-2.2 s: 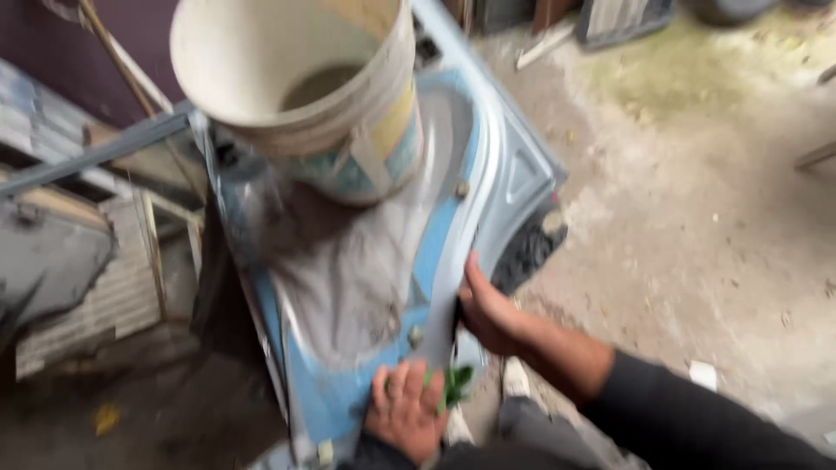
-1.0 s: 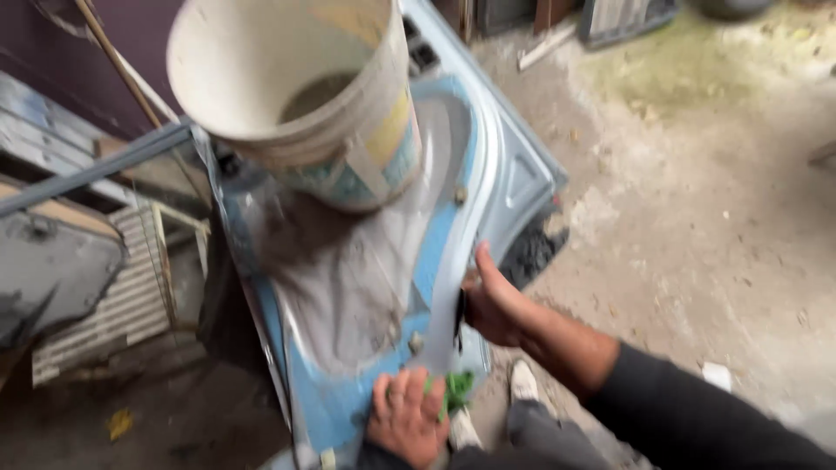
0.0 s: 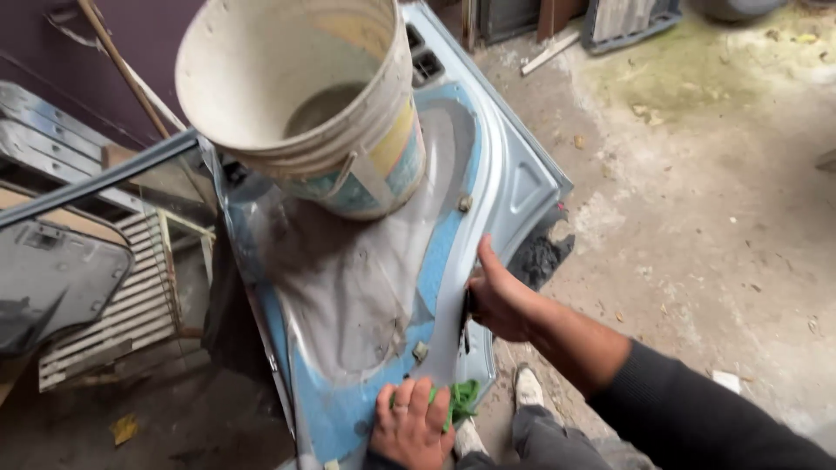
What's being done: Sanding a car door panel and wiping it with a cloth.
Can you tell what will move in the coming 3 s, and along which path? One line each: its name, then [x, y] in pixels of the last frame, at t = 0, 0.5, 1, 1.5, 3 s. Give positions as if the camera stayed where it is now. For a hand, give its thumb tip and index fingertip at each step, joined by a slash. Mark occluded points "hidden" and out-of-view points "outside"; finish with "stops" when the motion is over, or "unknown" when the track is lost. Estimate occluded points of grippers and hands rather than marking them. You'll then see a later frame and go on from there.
green cloth: [460, 399] [462, 404] [470, 397] [559, 233] [484, 191]
black sandpaper sheet: [466, 315] [471, 320] [487, 295] [651, 343] [680, 351]
left hand: [449, 419]/[445, 386] [455, 418]/[447, 385] [454, 411]/[455, 383] [531, 275]/[554, 241] [483, 238]/[480, 234]
right hand: [491, 238]/[445, 280] [498, 245]/[458, 304] [470, 323]/[469, 315] [666, 347]/[652, 332] [698, 364]/[687, 356]

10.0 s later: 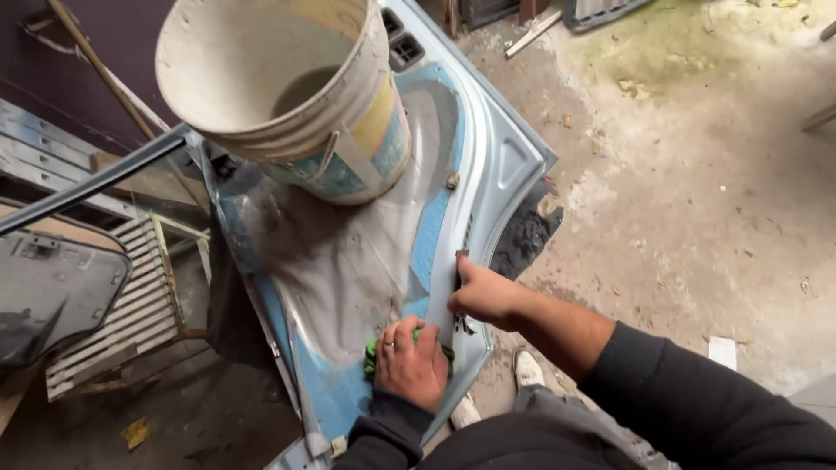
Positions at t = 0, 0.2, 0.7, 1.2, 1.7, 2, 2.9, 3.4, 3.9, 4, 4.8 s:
black sandpaper sheet: [461, 290] [460, 296] [458, 307] [460, 298] [461, 304] [457, 299] [455, 295] [452, 299] stops
right hand: [458, 301]/[457, 265] [459, 303]/[443, 274] [457, 312]/[444, 291] [460, 310]/[452, 292] [457, 303]/[455, 296] [459, 299]/[453, 291] [476, 223]/[423, 262] [472, 225]/[430, 266] [474, 229]/[438, 265] [473, 238]/[438, 265] [475, 238]/[440, 266]

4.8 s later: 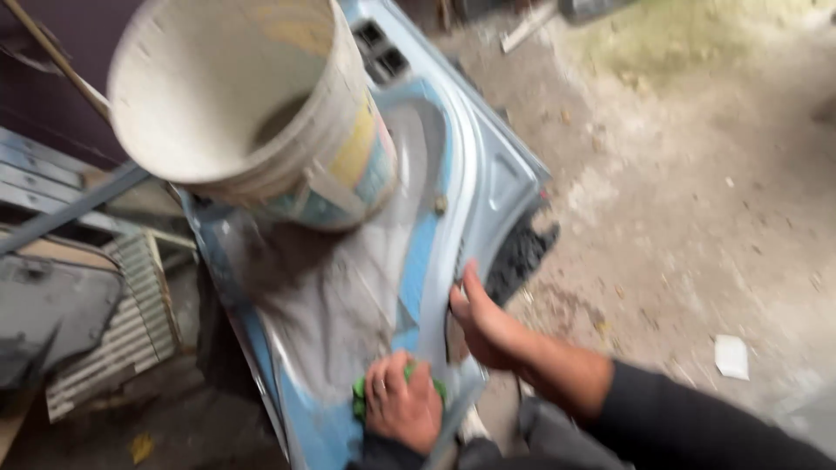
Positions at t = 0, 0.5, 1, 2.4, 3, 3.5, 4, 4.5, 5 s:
green cloth: [396, 386] [395, 392] [398, 388] [394, 383] [393, 392] [393, 385] [410, 392] [472, 253] [442, 300]
black sandpaper sheet: [453, 332] [452, 335] [455, 341] [455, 339] [452, 356] [452, 346] [452, 324] [584, 313] [657, 346]
left hand: [427, 387]/[426, 367] [421, 380]/[423, 365] [423, 382]/[424, 364] [422, 386]/[423, 368] [419, 386]/[421, 369] [423, 388]/[421, 369] [437, 406]/[423, 368] [460, 300]/[477, 262] [455, 318]/[455, 316]
right hand: [473, 268]/[437, 291] [476, 267]/[434, 296] [468, 288]/[425, 303] [474, 271]/[426, 299] [466, 290]/[420, 318] [467, 284]/[437, 303] [456, 332]/[455, 331] [604, 315]/[597, 303] [678, 349]/[665, 343]

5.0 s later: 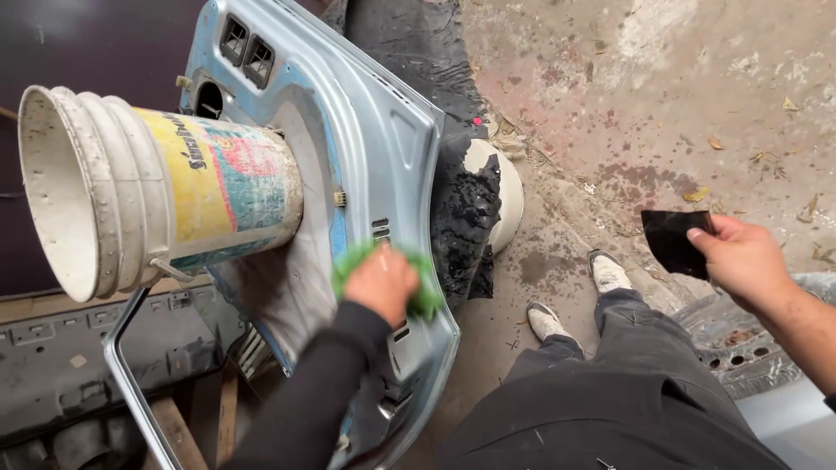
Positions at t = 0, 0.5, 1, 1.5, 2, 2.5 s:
green cloth: [385, 272] [395, 336] [382, 245] [380, 190] [424, 289] [437, 315]
black sandpaper sheet: [675, 240] [686, 245] [684, 239] [708, 259] [711, 269] [699, 260]
left hand: [401, 285]/[405, 281] [437, 366]/[441, 360] [398, 291]/[400, 291] [393, 236]/[412, 227] [424, 315]/[418, 320] [457, 342]/[455, 341]
right hand: [701, 239]/[687, 233] [713, 246]/[702, 241] [714, 238]/[702, 232] [736, 259]/[726, 254] [737, 266]/[728, 262] [724, 259]/[715, 253]

